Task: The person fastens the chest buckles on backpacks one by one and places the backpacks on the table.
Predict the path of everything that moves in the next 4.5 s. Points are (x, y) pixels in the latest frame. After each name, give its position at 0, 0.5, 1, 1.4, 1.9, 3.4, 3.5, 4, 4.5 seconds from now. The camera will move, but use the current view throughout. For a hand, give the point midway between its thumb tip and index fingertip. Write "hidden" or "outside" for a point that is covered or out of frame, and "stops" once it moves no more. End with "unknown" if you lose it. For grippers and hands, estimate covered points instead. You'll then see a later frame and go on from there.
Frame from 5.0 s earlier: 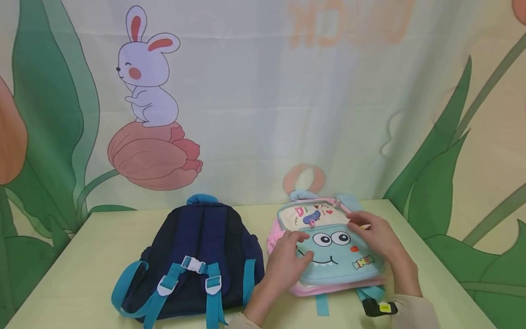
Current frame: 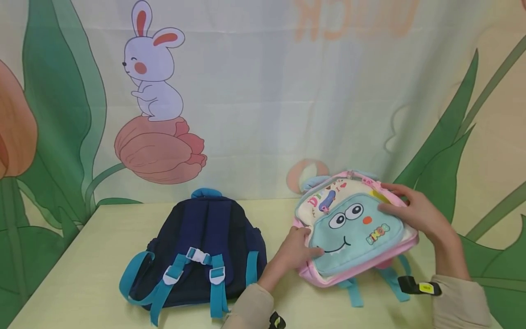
pink backpack with mint cartoon face pocket: (354, 228) (358, 226) (362, 224) (364, 224) (359, 222) (348, 216) (346, 217) (335, 217) (332, 214)
left hand: (312, 235) (318, 235) (324, 237) (330, 238) (333, 238) (321, 197) (318, 194) (307, 188) (295, 184)
right hand: (371, 192) (372, 186) (369, 180) (364, 175) (350, 171) (320, 163) (316, 162) (304, 166) (301, 170)

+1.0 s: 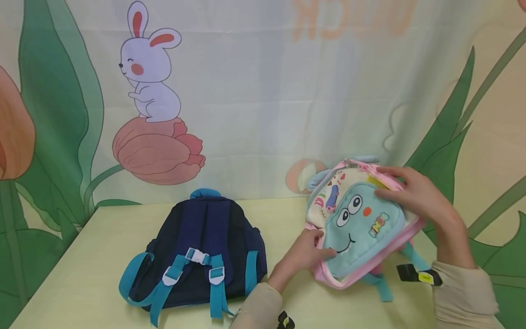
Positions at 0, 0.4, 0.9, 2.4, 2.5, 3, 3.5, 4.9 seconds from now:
pink backpack with mint cartoon face pocket: (362, 223) (363, 222) (358, 221) (347, 215) (345, 216) (334, 216) (331, 213) (326, 226)
left hand: (324, 236) (329, 238) (333, 237) (319, 196) (317, 193) (305, 187) (293, 183) (277, 203)
right hand: (368, 178) (363, 173) (348, 170) (318, 162) (314, 161) (302, 165) (299, 169) (329, 199)

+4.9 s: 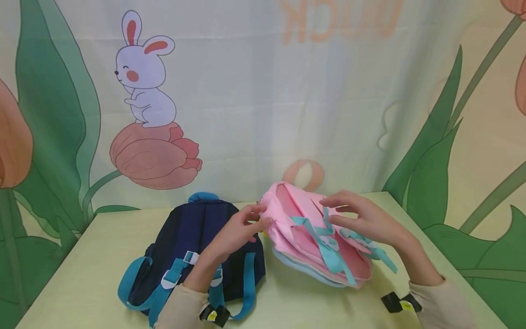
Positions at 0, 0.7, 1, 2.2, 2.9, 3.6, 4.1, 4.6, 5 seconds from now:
pink backpack with mint cartoon face pocket: (316, 236) (323, 237) (328, 238) stops
left hand: (269, 210) (273, 224) (278, 231) (300, 227) (326, 226) (336, 228) (337, 229) stops
right hand: (321, 208) (337, 218) (342, 224) (345, 231) (346, 232) (344, 237) stops

